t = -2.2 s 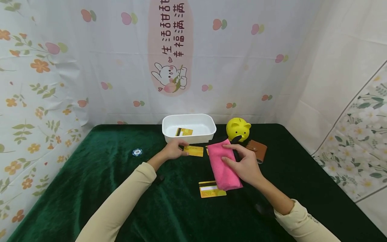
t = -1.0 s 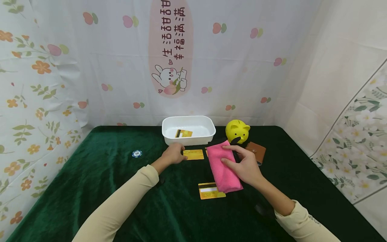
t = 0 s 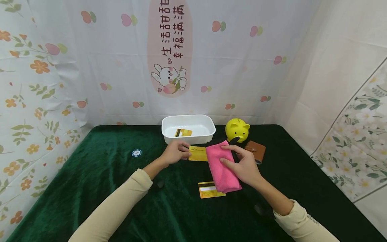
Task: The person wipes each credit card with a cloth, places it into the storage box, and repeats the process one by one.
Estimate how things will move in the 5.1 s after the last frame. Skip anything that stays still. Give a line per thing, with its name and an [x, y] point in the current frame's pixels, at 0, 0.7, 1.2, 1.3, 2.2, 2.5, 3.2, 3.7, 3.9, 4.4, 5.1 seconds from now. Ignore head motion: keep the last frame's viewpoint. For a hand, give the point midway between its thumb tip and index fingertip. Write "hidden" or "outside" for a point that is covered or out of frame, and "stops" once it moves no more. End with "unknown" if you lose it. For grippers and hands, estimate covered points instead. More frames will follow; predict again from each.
pink cloth: [223, 167] [216, 168] [214, 166] [213, 166] [217, 165] [220, 164] [224, 161] stops
right hand: [224, 154] [219, 155] [216, 153] [216, 153] [220, 152] [223, 151] [228, 149] stops

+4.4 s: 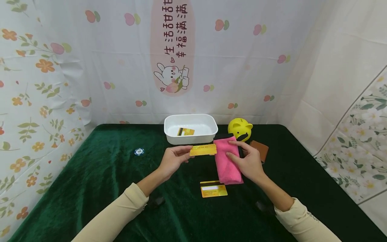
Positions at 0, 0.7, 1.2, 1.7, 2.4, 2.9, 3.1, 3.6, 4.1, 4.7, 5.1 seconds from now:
pink cloth: [228, 161] [229, 159] [225, 161] [217, 163] [208, 163] [208, 163] [210, 163] [216, 163] [219, 163] [222, 162] [224, 163]
gold credit card: [203, 150] [202, 148] [202, 149] [198, 153] [196, 157] [194, 160] [194, 156] [197, 155] [200, 154] [200, 149] [190, 136]
left hand: [194, 151] [194, 151] [194, 152] [195, 153] [197, 153] [196, 154] [195, 154] [196, 154] [196, 154] [191, 150] [185, 139]
right hand: [231, 149] [233, 147] [230, 149] [220, 151] [211, 151] [211, 151] [213, 151] [218, 151] [222, 150] [225, 149] [227, 150]

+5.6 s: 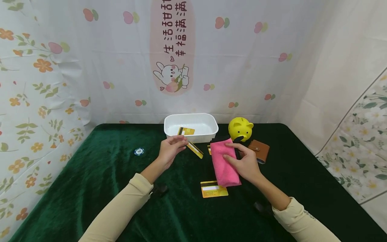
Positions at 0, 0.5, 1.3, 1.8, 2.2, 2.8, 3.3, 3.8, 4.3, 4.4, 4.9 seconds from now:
gold credit card: [194, 149] [190, 153] [191, 154] [190, 157] [194, 140] [186, 130] stops
left hand: [188, 140] [191, 148] [184, 151] [187, 154] [189, 139] [198, 162] [207, 183] [206, 186] [206, 193] [205, 194] [209, 175]

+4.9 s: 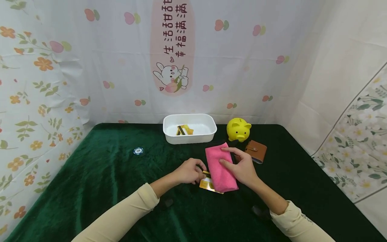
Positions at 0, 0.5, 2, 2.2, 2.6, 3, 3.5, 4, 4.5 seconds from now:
gold credit card: [210, 183] [206, 161] [204, 157] [204, 157] [203, 155] [204, 154] [204, 153] [201, 148] [201, 148]
left hand: [208, 174] [205, 157] [204, 153] [203, 153] [201, 152] [199, 151] [197, 150] [191, 146] [191, 146]

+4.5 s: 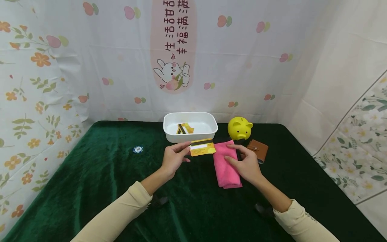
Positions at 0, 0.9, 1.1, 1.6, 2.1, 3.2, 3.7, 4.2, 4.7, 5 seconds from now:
pink cloth: [227, 165] [222, 167] [221, 166] [214, 166] [221, 162] [234, 160] [243, 162] [245, 163] [235, 166] [228, 167]
gold credit card: [202, 147] [201, 149] [201, 152] [198, 161] [201, 152] [180, 129] stops
gold credit card: hidden hidden hidden hidden hidden [215, 149] [219, 149] [218, 149] [213, 152] [208, 155]
left hand: [192, 146] [197, 152] [200, 154] [202, 155] [198, 152] [207, 141] [214, 150] [213, 150] [208, 150] [204, 153]
right hand: [229, 151] [226, 153] [224, 153] [217, 154] [224, 150] [238, 147] [248, 149] [248, 150] [239, 152] [232, 154]

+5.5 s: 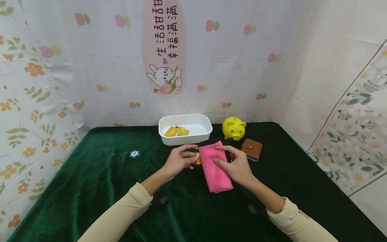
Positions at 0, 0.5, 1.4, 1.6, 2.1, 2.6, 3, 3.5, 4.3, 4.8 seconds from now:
gold credit card: [198, 157] [196, 156] [192, 156] [192, 156] [191, 154] [192, 150] [193, 149] [195, 150] [190, 148] [187, 152]
left hand: [199, 152] [201, 154] [192, 153] [191, 154] [186, 153] [183, 150] [184, 151] [187, 154] [181, 149] [185, 153]

